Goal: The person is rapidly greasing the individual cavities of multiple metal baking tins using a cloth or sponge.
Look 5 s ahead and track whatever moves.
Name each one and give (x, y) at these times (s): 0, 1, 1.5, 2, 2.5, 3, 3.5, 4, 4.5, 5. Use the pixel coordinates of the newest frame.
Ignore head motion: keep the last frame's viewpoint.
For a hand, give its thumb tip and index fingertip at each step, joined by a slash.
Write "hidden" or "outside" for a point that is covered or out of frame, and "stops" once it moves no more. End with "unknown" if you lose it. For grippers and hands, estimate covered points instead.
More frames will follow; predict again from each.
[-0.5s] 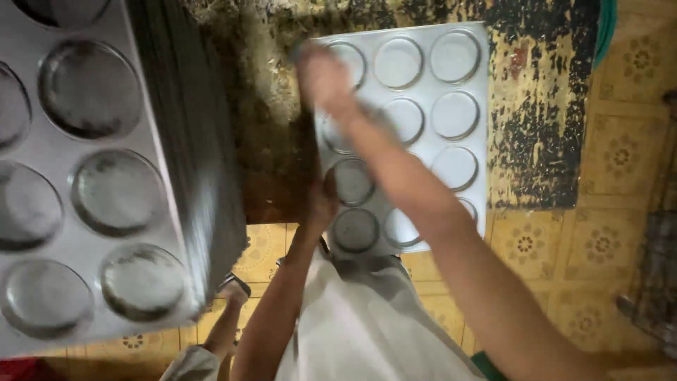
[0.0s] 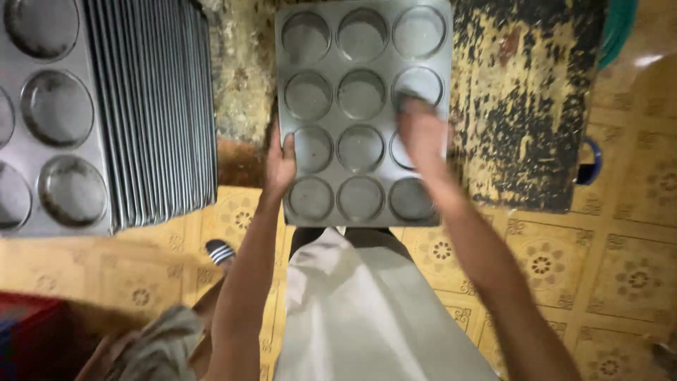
12-cup metal muffin tin: (362, 116) (318, 118) (334, 118) (391, 123) (438, 66) (358, 110) (337, 108) (349, 104) (351, 104) (317, 109)
dark blue-green greasing sponge: (408, 103) (282, 160) (289, 202) (502, 181) (487, 176) (492, 173) (413, 64) (390, 9) (409, 38) (319, 13)
left hand: (292, 135)/(278, 117) (253, 139)/(255, 121) (267, 148)/(260, 132) (309, 143)/(288, 99) (352, 165)/(409, 100) (270, 142)/(259, 120) (270, 138)/(259, 117) (276, 135)/(265, 115) (276, 134)/(265, 114) (255, 136)/(244, 113)
right hand: (395, 116)/(405, 115) (284, 177)/(291, 175) (296, 214)/(294, 205) (502, 189)/(504, 191) (484, 179)/(488, 181) (500, 160)/(502, 158) (410, 68)/(419, 53) (387, 14)/(390, 19) (391, 28)/(402, 37) (315, 16)/(329, 20)

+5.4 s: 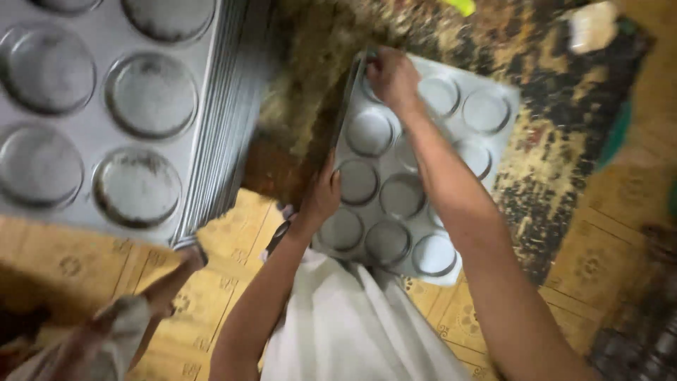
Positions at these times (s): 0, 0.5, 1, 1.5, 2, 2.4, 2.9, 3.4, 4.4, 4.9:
12-cup metal muffin tin: (415, 169) (415, 171) (390, 170) (417, 180) (422, 170) (404, 165) (415, 171) (420, 174) (396, 165) (411, 171)
dark blue-green greasing sponge: (372, 66) (389, 75) (348, 129) (376, 147) (417, 155) (466, 148) (461, 185) (457, 207) (354, 178) (336, 234)
left hand: (337, 177)/(333, 154) (342, 174)/(337, 151) (323, 171)/(319, 144) (344, 183)/(339, 153) (350, 179)/(343, 157) (334, 172)/(327, 148) (347, 176)/(337, 154) (352, 179)/(344, 157) (318, 168)/(324, 150) (338, 180)/(330, 156)
right hand: (372, 72)/(381, 77) (396, 94)/(400, 82) (351, 136)/(358, 134) (376, 147)/(383, 152) (419, 163)/(423, 158) (460, 153)/(465, 152) (458, 194)/(464, 196) (447, 218)/(452, 221) (347, 193)/(353, 194) (336, 245)/(337, 243)

